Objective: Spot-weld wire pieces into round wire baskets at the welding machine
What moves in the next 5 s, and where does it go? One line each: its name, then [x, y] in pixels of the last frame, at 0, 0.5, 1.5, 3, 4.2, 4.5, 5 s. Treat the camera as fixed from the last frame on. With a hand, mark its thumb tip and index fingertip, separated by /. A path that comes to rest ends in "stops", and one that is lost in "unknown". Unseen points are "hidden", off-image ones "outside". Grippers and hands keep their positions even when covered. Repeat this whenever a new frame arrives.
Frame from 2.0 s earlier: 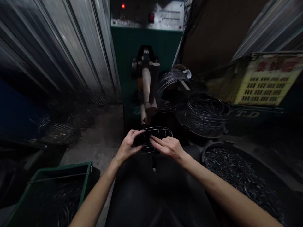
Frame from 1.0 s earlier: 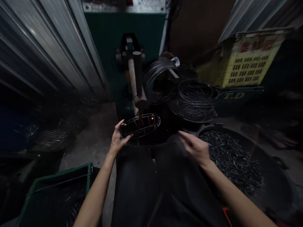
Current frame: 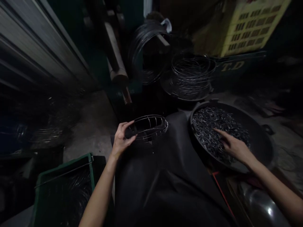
round wire basket: [147, 129] [145, 123] [136, 117] [141, 120] [143, 124] [142, 124] [139, 121]
short bent wire piece: hidden [142, 118] [131, 112] hidden hidden hidden hidden
short bent wire piece: hidden hidden hidden hidden [144, 125] [138, 119] [136, 113]
left hand: [135, 133]/[132, 121] [133, 130]/[134, 117] [125, 124]/[121, 111] [130, 126]/[124, 114] [136, 127]/[134, 114] [134, 128]/[132, 115] [132, 126]/[128, 113]

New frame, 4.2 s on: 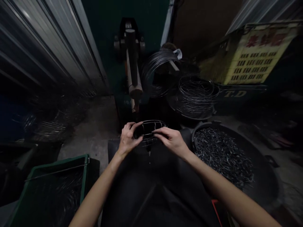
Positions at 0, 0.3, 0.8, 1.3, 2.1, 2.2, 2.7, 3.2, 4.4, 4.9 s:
round wire basket: [150, 133] [148, 133] [145, 129] [144, 125] [141, 118] [140, 118] [139, 118] [139, 121] [145, 129] [143, 129]
short bent wire piece: [151, 134] [145, 128] [145, 122] [141, 119] [138, 114] [138, 115] hidden hidden hidden hidden
left hand: [142, 134]/[142, 122] [140, 135]/[140, 122] [138, 133]/[137, 120] [136, 130]/[134, 118] [133, 124]/[131, 113] [132, 123]/[131, 112] [128, 128]/[119, 114] [129, 133]/[118, 119] [135, 136]/[137, 123] [132, 136]/[135, 122]
right hand: [157, 135]/[153, 133] [153, 133]/[145, 130] [151, 129]/[143, 126] [147, 126]/[141, 125] [142, 121]/[138, 119] [142, 121]/[138, 119] [189, 134]/[186, 129] [211, 164]/[209, 163] [147, 134]/[143, 127] [145, 132]/[141, 129]

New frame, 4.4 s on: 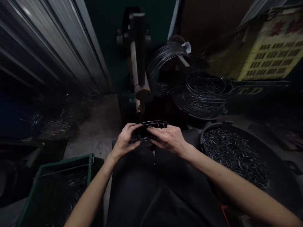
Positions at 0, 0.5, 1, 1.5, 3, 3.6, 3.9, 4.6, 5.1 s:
round wire basket: [150, 133] [148, 133] [146, 127] [144, 125] [151, 132] [155, 136] [154, 136] [148, 129] [145, 126]
short bent wire piece: [148, 128] [147, 128] [145, 123] [143, 120] hidden hidden hidden hidden hidden
short bent wire piece: hidden hidden hidden hidden hidden [178, 142] [154, 131] [145, 125] [143, 122]
left hand: [139, 140]/[141, 126] [136, 139]/[139, 125] [134, 134]/[136, 120] [133, 132]/[135, 118] [138, 138]/[135, 124] [143, 140]/[145, 126] [144, 142]/[149, 128] [137, 134]/[138, 121] [136, 132]/[136, 119]
right hand: [152, 138]/[148, 130] [149, 136]/[146, 133] [149, 130]/[144, 128] [147, 128]/[143, 126] [224, 168]/[223, 168] [181, 149]/[179, 143] [156, 140]/[152, 133] [150, 132]/[143, 130] [148, 130]/[142, 128]

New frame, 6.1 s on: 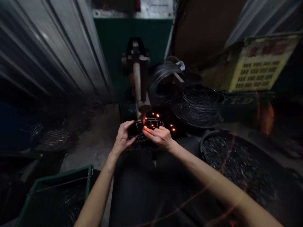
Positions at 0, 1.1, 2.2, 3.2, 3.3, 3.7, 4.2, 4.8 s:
round wire basket: [146, 129] [161, 157] [156, 144] [147, 132] [147, 132] [146, 129] [149, 137] [151, 138]
short bent wire piece: hidden [223, 168] [155, 140] [146, 129] [146, 128] [145, 127] hidden hidden
left hand: [135, 136]/[132, 123] [149, 160]/[148, 144] [147, 148]/[148, 135] [140, 138]/[138, 127] [140, 137]/[137, 126] [138, 137]/[135, 124] [137, 143]/[134, 130] [140, 143]/[139, 130]
right hand: [148, 133]/[141, 132] [224, 171]/[218, 166] [158, 148]/[153, 143] [151, 136]/[146, 135] [151, 135]/[146, 134] [148, 134]/[145, 132] [215, 168]/[215, 165] [221, 161]/[221, 160]

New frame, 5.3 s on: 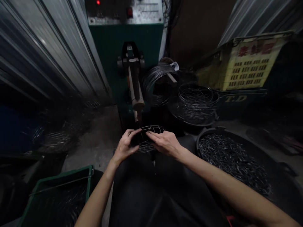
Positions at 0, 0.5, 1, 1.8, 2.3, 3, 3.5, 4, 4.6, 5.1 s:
round wire basket: [148, 137] [145, 136] [143, 132] [140, 130] [147, 139] [151, 140] [154, 140] [152, 141] [146, 133] [145, 133]
short bent wire piece: [147, 131] [143, 131] [142, 128] hidden hidden hidden hidden hidden hidden hidden
short bent wire piece: hidden hidden hidden hidden hidden [221, 158] [163, 146] [150, 136] [144, 130] [142, 129]
left hand: [137, 144]/[141, 130] [136, 143]/[137, 129] [134, 139]/[135, 126] [130, 138]/[122, 124] [134, 148]/[126, 133] [141, 146]/[137, 134] [146, 145]/[146, 133] [142, 145]/[142, 133] [136, 140]/[135, 128] [135, 139]/[134, 127]
right hand: [152, 140]/[146, 134] [149, 137]/[143, 137] [147, 134]/[142, 134] unknown

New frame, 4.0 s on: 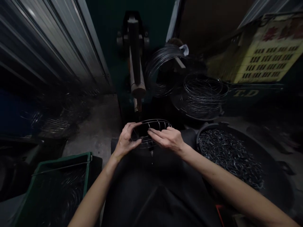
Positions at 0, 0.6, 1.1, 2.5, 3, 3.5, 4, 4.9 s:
round wire basket: [151, 133] [145, 124] [144, 124] [143, 126] [150, 132] [151, 136] [148, 133] [143, 124]
short bent wire piece: [149, 128] [143, 121] [141, 120] hidden hidden hidden hidden hidden
short bent wire piece: hidden hidden hidden hidden [209, 145] [152, 131] [148, 127] [142, 119]
left hand: [141, 137]/[141, 124] [134, 131]/[134, 119] [134, 129]/[133, 117] [134, 135]/[129, 122] [140, 138]/[138, 124] [144, 140]/[146, 127] [141, 139]/[141, 125] [135, 130]/[134, 118]
right hand: [154, 134]/[148, 132] [148, 130]/[140, 128] [146, 128]/[139, 126] [207, 165]/[205, 164] [209, 150]/[207, 144] [157, 139]/[150, 135] [152, 134]/[148, 133] [148, 127]/[142, 127]

